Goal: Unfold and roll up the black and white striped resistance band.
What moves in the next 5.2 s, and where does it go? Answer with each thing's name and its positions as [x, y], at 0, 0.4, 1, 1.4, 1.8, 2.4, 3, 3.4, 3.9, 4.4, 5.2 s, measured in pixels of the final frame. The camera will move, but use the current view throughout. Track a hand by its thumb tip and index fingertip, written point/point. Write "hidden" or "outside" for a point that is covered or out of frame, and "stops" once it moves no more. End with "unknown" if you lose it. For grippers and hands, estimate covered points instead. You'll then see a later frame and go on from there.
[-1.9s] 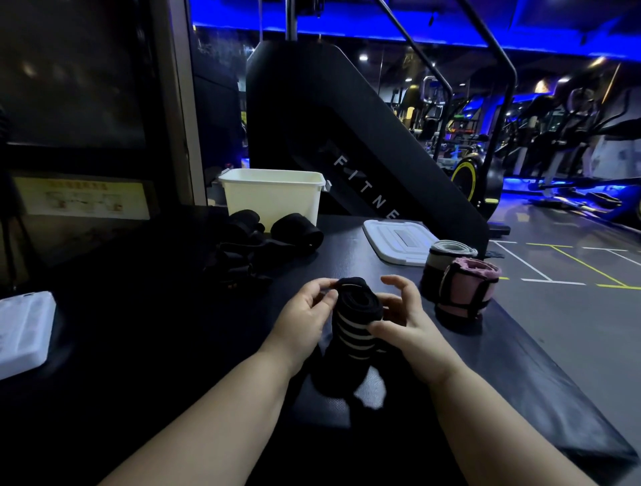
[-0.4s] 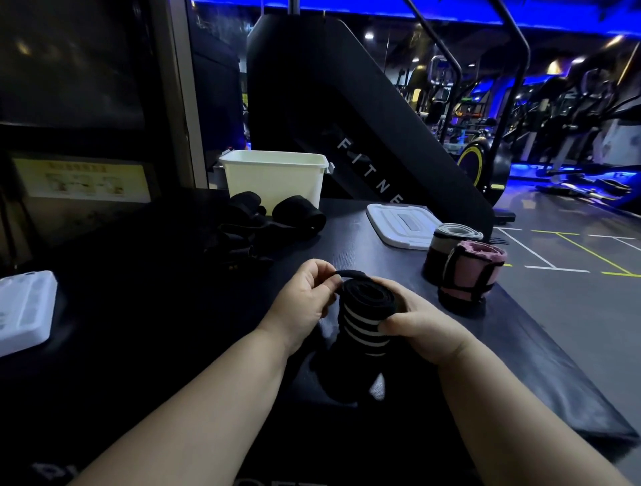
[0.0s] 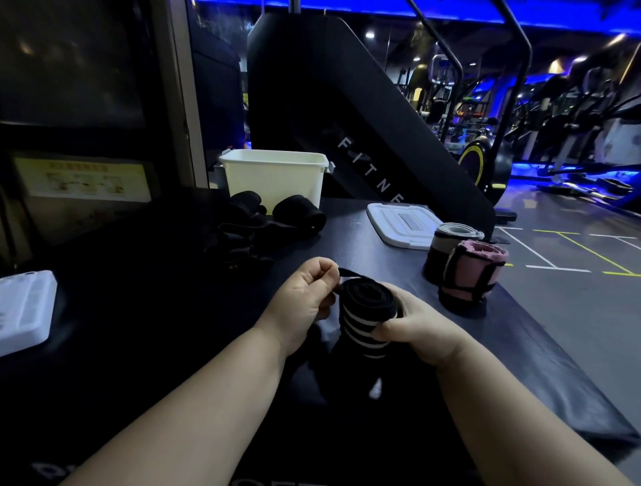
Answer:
black and white striped resistance band: [367, 317] [370, 308] [369, 302] [371, 308] [372, 298] [366, 296] [371, 294] [367, 291] [365, 292] stops
left hand: [336, 269]/[340, 275] [345, 281]/[342, 290] [354, 286]/[352, 293] [356, 292]/[359, 292] [364, 305]/[347, 300] [353, 287]/[344, 282] [364, 293]/[358, 290] [349, 276]/[346, 285] [336, 273]/[328, 287] [358, 290]/[356, 262] [359, 300]/[358, 276]
right hand: [374, 337]/[345, 302] [360, 322]/[369, 299] [381, 325]/[364, 275] [371, 334]/[364, 286] [359, 320]/[378, 280] [364, 298]/[361, 279] [371, 290]/[373, 278] [368, 292]/[374, 274] [370, 285]/[379, 276] [363, 309]/[369, 277] [358, 325]/[367, 279]

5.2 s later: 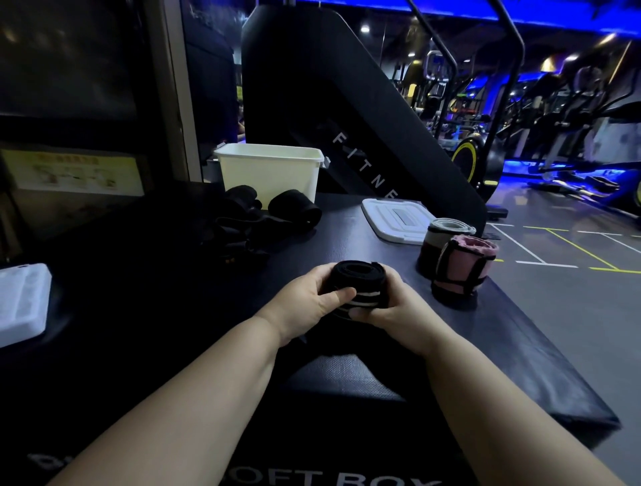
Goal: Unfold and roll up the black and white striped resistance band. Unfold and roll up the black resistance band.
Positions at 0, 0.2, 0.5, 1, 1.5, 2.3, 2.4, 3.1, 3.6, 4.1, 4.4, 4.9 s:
black and white striped resistance band: [357, 287] [356, 287] [356, 288] [443, 300] [470, 287] [474, 284] stops
black resistance band: [237, 243] [237, 243] [237, 243] [237, 243] [237, 243] [237, 243] [237, 243] [259, 234] [273, 228] [304, 236] [305, 237] [297, 232]
left hand: [354, 292]/[353, 269] [355, 292]/[350, 272] [352, 309]/[351, 275] [429, 325]/[430, 279] [467, 305]/[465, 276] [463, 296]/[445, 284] [452, 294]/[438, 289] [255, 217]/[241, 212] [263, 218]/[266, 222] [303, 234]/[292, 231] [298, 237]/[289, 222] [283, 228]/[280, 214]
right hand: [353, 317]/[362, 272] [352, 314]/[360, 273] [357, 320]/[360, 275] [448, 334]/[461, 288] [482, 311]/[498, 282] [502, 291]/[529, 280] [499, 283]/[520, 284] [291, 240]/[295, 242] [285, 227]/[288, 221] [311, 234]/[307, 227] [312, 230]/[307, 230] [304, 227]/[341, 215]

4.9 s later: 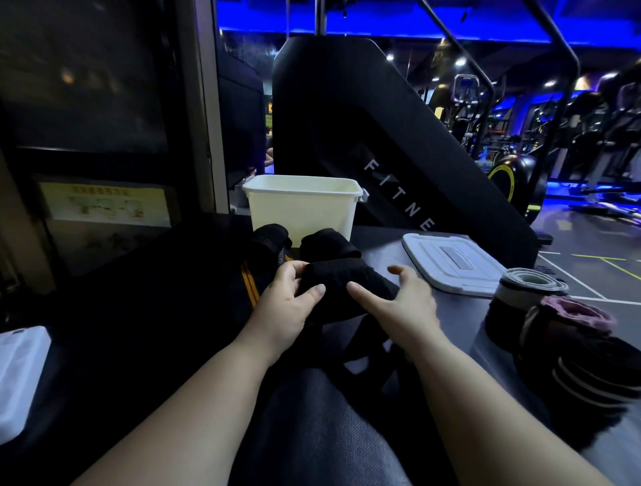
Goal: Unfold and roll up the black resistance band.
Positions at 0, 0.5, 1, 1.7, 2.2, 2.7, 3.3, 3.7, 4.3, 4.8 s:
black resistance band: [339, 288] [344, 295] [360, 327] [354, 411] [351, 411] [434, 438] [476, 467] [497, 472] [510, 467] [414, 443]
left hand: [322, 285]/[319, 269] [326, 288]/[320, 271] [334, 324]/[320, 323] [344, 418]/[348, 392] [336, 422]/[329, 397] [420, 456]/[415, 425] outside/[460, 436] outside/[504, 443] outside/[502, 438] [389, 461]/[391, 410]
right hand: [349, 285]/[391, 267] [358, 286]/[355, 284] [360, 324]/[357, 310] [368, 421]/[385, 416] [368, 454]/[373, 366] [498, 468]/[477, 389] outside outside outside/[571, 452] [466, 480]/[482, 459]

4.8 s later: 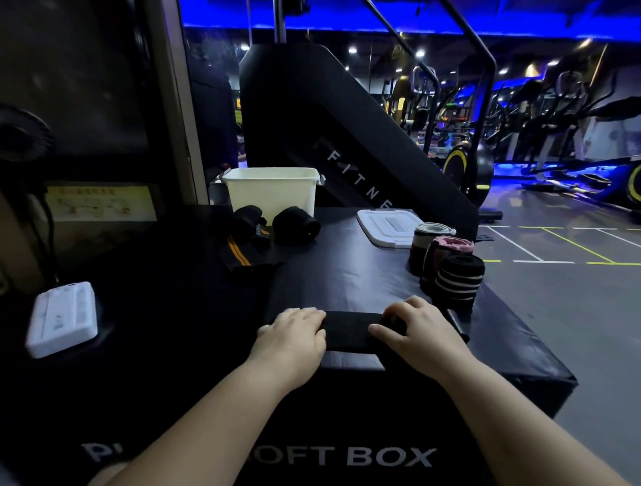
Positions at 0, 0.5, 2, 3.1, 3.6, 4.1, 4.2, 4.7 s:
black resistance band: [351, 332] [330, 330] [283, 329] [350, 335] stops
black resistance band: [295, 224] [295, 224] [295, 224] [295, 224] [290, 225] [294, 226] [298, 225] [329, 230]
left hand: [325, 322]/[329, 303] [313, 325]/[311, 304] [256, 323]/[242, 301] [286, 243]/[275, 247] [283, 224]/[272, 225] [283, 219]/[271, 223] [286, 216]/[275, 219] [321, 217]/[313, 219]
right hand: [368, 327]/[382, 323] [358, 327]/[330, 321] [295, 330]/[291, 306] [312, 251]/[313, 253] [303, 216]/[319, 214] [296, 225]/[298, 223] [300, 224]/[300, 222] [337, 223]/[338, 223]

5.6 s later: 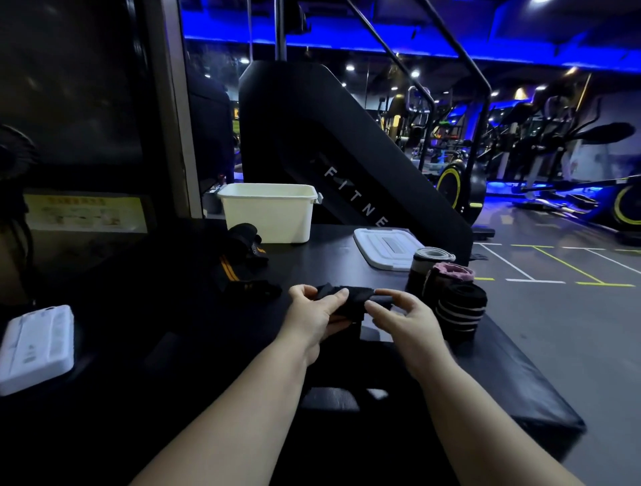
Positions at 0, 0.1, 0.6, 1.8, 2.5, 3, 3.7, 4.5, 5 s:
black resistance band: [349, 303] [351, 305] [343, 305] [351, 322] [379, 329] [372, 323] [344, 324] [320, 319] [315, 319]
left hand: [346, 287]/[323, 287] [350, 292]/[330, 283] [325, 281]/[320, 293] [318, 286]/[307, 286] [369, 321]/[365, 307] [355, 319]/[357, 306] [352, 334]/[335, 309] [307, 303]/[309, 297] [269, 309]/[295, 298]
right hand: [362, 306]/[369, 295] [370, 303]/[372, 300] [393, 296]/[395, 294] [403, 339]/[404, 305] [405, 341]/[402, 305] [416, 333]/[404, 315] [358, 322]/[367, 322] [342, 319]/[340, 317] [344, 326]/[333, 308]

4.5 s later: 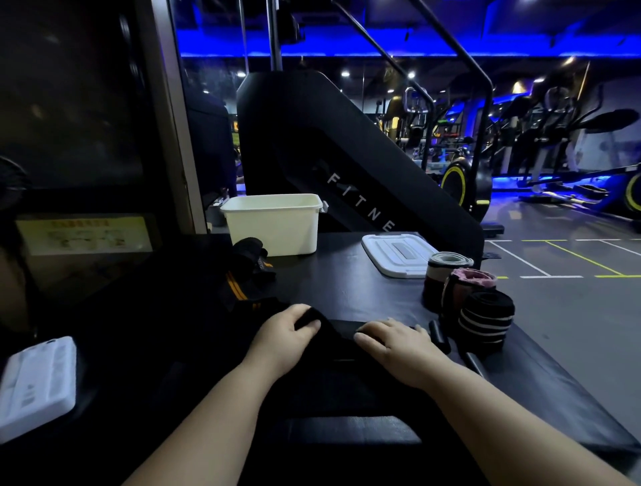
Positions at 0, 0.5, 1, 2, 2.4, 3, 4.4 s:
black resistance band: [335, 337] [328, 337] [326, 338] [323, 342] [353, 341] [356, 332] [372, 377]
left hand: [319, 320]/[320, 313] [279, 328]/[306, 315] [293, 321]/[294, 310] [285, 332]/[288, 310] [310, 324]/[295, 318] [305, 309]/[295, 312] [317, 354]/[302, 354]
right hand: [358, 335]/[355, 332] [360, 342]/[347, 323] [360, 345]/[350, 328] [356, 346]/[350, 324] [401, 335]/[405, 312] [407, 328]/[415, 307] [437, 379]/[436, 352]

